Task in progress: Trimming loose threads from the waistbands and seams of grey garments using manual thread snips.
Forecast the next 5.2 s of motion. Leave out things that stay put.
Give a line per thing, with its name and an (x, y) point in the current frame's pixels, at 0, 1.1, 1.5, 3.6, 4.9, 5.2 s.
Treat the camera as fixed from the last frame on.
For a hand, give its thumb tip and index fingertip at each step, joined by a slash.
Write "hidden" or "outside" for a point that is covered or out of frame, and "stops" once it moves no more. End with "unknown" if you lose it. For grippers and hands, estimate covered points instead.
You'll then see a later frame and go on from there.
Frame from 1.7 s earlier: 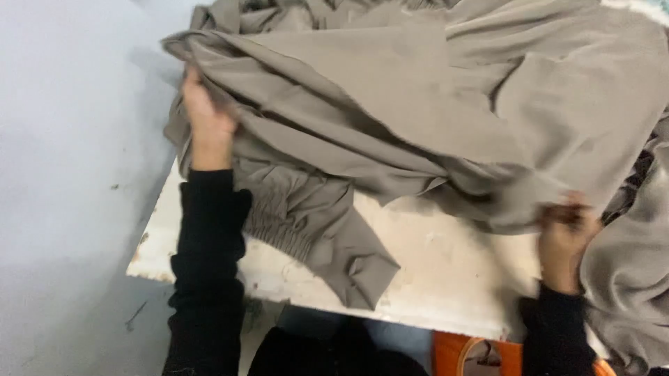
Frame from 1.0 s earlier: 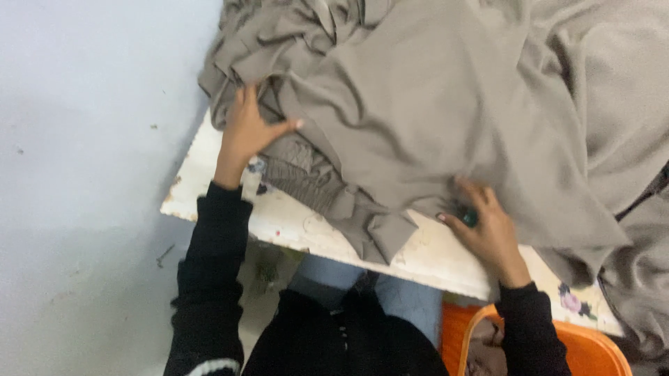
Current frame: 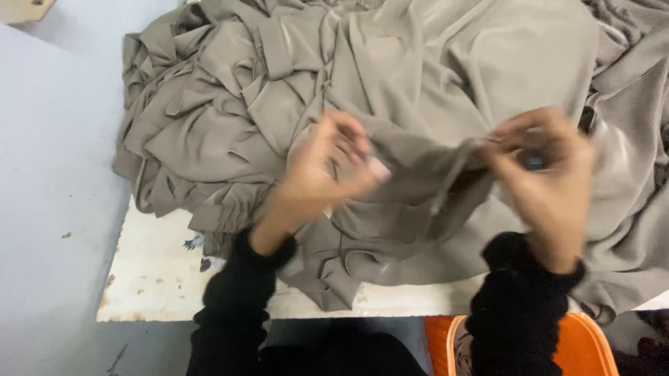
grey garment with elastic waistband: (450, 157) (439, 128) (447, 129) (414, 160) (413, 157) (405, 162)
teal and black thread snips: (534, 157) (494, 137) (436, 170) (614, 147) (584, 130) (469, 147)
left hand: (382, 173)/(365, 137) (366, 145)/(333, 141) (373, 171)/(359, 156) (151, 141)/(134, 137) (317, 174)/(318, 178) (361, 160)/(369, 162)
right hand: (476, 145)/(497, 134) (458, 122)/(464, 126) (410, 179)/(424, 155) (565, 121)/(570, 119) (543, 105)/(545, 104) (443, 148)/(441, 109)

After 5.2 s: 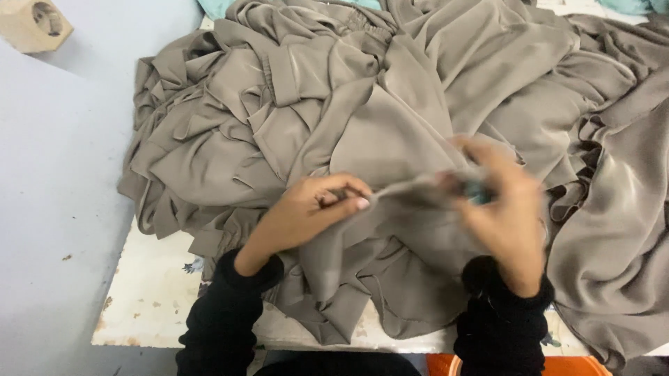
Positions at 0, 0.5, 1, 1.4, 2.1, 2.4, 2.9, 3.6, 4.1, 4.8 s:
grey garment with elastic waistband: (408, 204) (434, 203) (437, 193) (370, 177) (374, 225) (381, 242) (368, 275) (367, 268) (354, 275) (355, 289)
teal and black thread snips: (473, 191) hidden hidden hidden hidden hidden hidden (440, 184) (421, 214) (416, 220)
left hand: (362, 203)/(370, 202) (365, 257)/(370, 256) (315, 161)/(340, 147) (181, 134)/(200, 135) (45, 172)/(59, 160) (328, 246)/(333, 190) (252, 373)/(275, 371) (378, 198)/(359, 151) (382, 221)/(380, 188) (378, 223)/(378, 205)
right hand: (446, 190)/(444, 151) (625, 160)/(610, 151) (648, 224)/(645, 219) (382, 276)/(404, 237) (468, 264)/(500, 224) (384, 360)/(363, 347) (458, 191)/(495, 154) (397, 182)/(402, 167) (373, 247)/(379, 167) (393, 228)/(400, 208)

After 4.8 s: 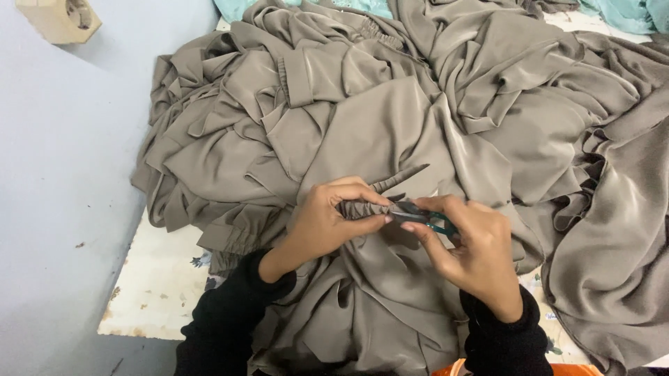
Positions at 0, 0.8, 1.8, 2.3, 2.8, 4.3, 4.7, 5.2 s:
teal and black thread snips: (426, 218) (450, 207) (457, 206) (444, 220) (440, 227) (434, 191) (440, 206) (428, 216)
left hand: (389, 219)/(390, 203) (385, 229)/(379, 179) (391, 211)/(368, 210) (387, 214)/(358, 210) (386, 212)/(354, 211) (393, 212)/(385, 215) (389, 205)/(352, 211) (392, 210)/(358, 215)
right hand: (404, 225)/(411, 206) (409, 207)/(420, 169) (432, 212)/(440, 183) (418, 231)/(435, 216) (420, 236)/(433, 223) (413, 195)/(426, 179) (421, 210)/(440, 199) (412, 214)/(427, 208)

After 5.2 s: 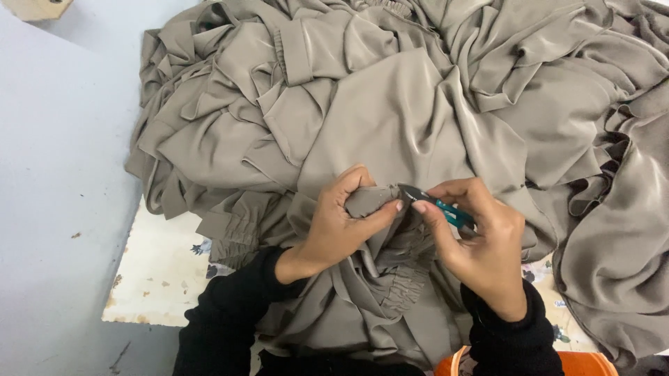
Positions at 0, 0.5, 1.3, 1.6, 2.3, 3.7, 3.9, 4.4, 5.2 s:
grey garment with elastic waistband: (376, 277) (377, 278) (399, 260) (411, 249) (375, 262) (379, 278) (382, 270) (401, 259) (394, 261)
teal and black thread snips: (437, 207) (438, 210) (538, 194) (581, 191) (441, 203) (448, 208) (473, 194) (561, 191) (551, 183)
left hand: (398, 200)/(361, 206) (401, 206)/(372, 212) (393, 212)/(394, 174) (346, 159)/(354, 166) (380, 215)/(384, 170) (391, 256)/(392, 221) (369, 225)/(392, 197) (336, 173)/(332, 195) (356, 186)/(359, 199)
right hand: (420, 205)/(436, 198) (416, 209)/(447, 192) (508, 173)/(505, 167) (546, 174)/(557, 175) (433, 202)/(448, 189) (407, 233)/(411, 190) (464, 199)/(444, 184) (520, 181)/(532, 167) (503, 166)/(504, 179)

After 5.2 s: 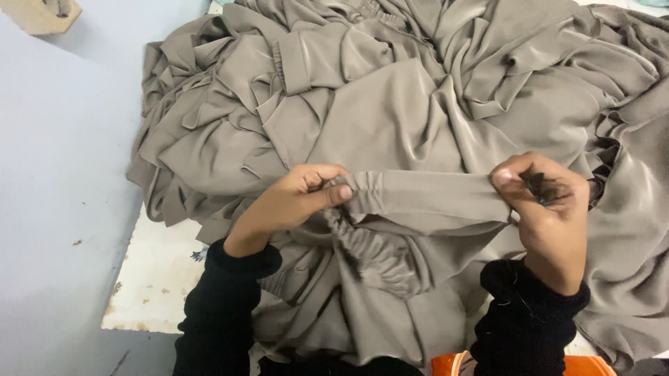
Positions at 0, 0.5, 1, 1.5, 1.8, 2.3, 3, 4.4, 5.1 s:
grey garment with elastic waistband: (392, 266) (383, 263) (376, 267) (378, 268) (380, 273) (373, 272) (368, 279) (359, 283) (354, 282)
teal and black thread snips: (542, 188) (502, 187) (469, 183) (429, 201) (416, 210) (416, 218) (426, 202) (429, 222) (417, 229)
left hand: (354, 192)/(356, 206) (356, 187)/(363, 170) (363, 192)/(363, 168) (361, 195)/(354, 165) (367, 203)/(364, 173) (372, 206)/(379, 186) (387, 229)/(396, 213) (355, 221)/(348, 237) (370, 213)/(364, 222)
right hand: (495, 172)/(497, 185) (464, 172)/(465, 178) (448, 190)/(466, 163) (428, 199)/(431, 191) (421, 204)/(420, 196) (422, 216)/(425, 203) (410, 211)/(413, 196) (414, 231)/(425, 214) (418, 229)/(428, 220)

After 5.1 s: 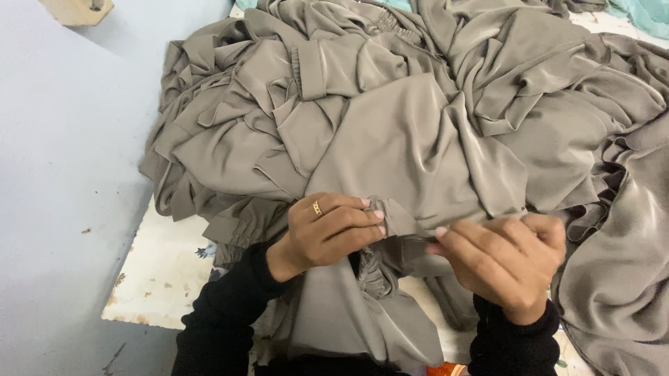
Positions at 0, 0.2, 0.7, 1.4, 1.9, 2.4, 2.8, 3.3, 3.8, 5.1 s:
grey garment with elastic waistband: (366, 287) (367, 288) (368, 287) (384, 283) (377, 275) (377, 280) (362, 271) (366, 277) (364, 279) (389, 273)
teal and black thread snips: (431, 239) (430, 244) (467, 253) (492, 230) (492, 235) (457, 265) (473, 352) (424, 218) (415, 222) (478, 221)
left hand: (386, 220)/(379, 229) (387, 219)/(380, 227) (387, 217)/(383, 227) (388, 243)/(402, 222) (391, 212)/(404, 196) (388, 214)/(408, 189) (370, 187)/(384, 158) (379, 202)/(390, 164) (382, 204)/(394, 160) (377, 244)/(383, 222)
right hand: (432, 239)/(442, 231) (427, 245)/(435, 235) (443, 239)/(435, 240) (444, 221)/(440, 213) (444, 208)/(442, 206) (424, 253)/(411, 245) (422, 360)/(424, 328) (431, 210)/(436, 206) (434, 209)/(421, 214) (461, 199)/(457, 202)

